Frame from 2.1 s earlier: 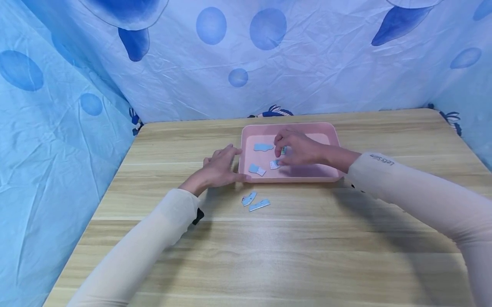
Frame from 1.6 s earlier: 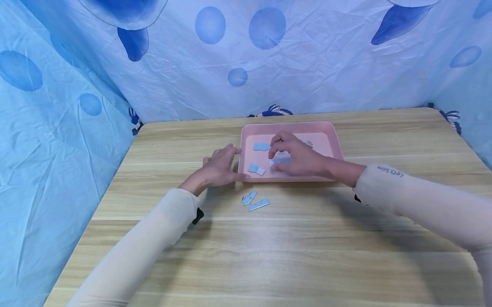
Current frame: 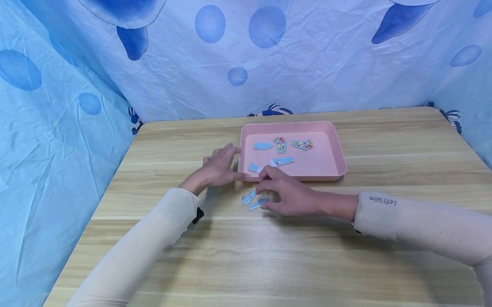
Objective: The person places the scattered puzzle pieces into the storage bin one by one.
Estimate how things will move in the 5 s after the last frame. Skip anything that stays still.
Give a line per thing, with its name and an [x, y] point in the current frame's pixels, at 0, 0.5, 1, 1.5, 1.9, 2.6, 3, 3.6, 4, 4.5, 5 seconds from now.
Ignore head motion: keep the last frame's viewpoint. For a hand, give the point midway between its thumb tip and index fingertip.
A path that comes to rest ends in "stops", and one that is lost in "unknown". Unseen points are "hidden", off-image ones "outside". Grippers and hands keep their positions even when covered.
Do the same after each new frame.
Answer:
long light blue puzzle piece: [259, 204] [259, 204] [258, 205] [257, 206] [257, 208] [258, 210] [259, 210] [262, 209] [268, 208] [276, 199] [287, 177]
right hand: [254, 204] [252, 204] [254, 209] [253, 210] [256, 211] [255, 212] [255, 211] [258, 210] [263, 212] [273, 204] [285, 180]

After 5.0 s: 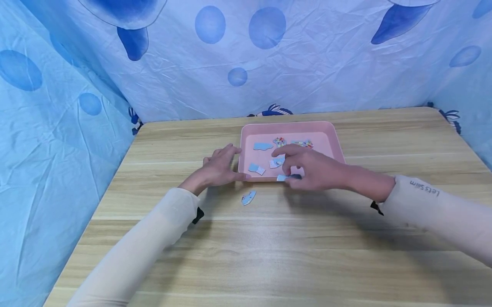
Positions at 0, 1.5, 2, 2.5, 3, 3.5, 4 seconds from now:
long light blue puzzle piece: [288, 177] [307, 159] [304, 164] stops
right hand: [285, 181] [308, 160] [302, 166] [300, 165] [295, 157] [284, 162] [274, 175]

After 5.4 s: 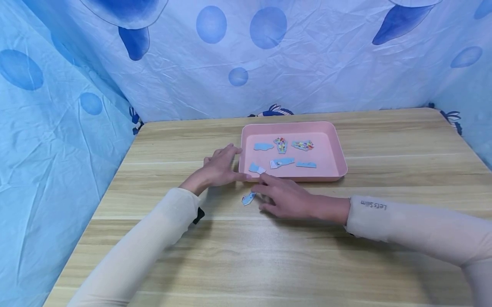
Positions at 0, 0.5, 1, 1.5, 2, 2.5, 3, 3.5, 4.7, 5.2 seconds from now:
curved light blue puzzle piece: [249, 199] [248, 199] [253, 205] [254, 209] [256, 214] [259, 216] [264, 218] [271, 216] [282, 218] [286, 215]
right hand: [250, 203] [245, 204] [250, 210] [253, 213] [255, 210] [256, 213] [262, 216] [268, 214] [277, 224] [279, 219]

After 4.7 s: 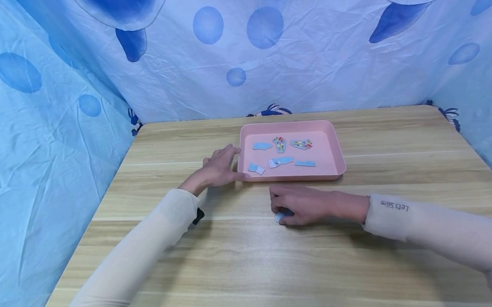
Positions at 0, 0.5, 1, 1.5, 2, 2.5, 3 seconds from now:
curved light blue puzzle piece: [281, 217] [285, 214] [289, 192] [294, 168] [308, 153] hidden hidden
right hand: [276, 223] [278, 218] [282, 194] [288, 170] [306, 154] [318, 157] [316, 157]

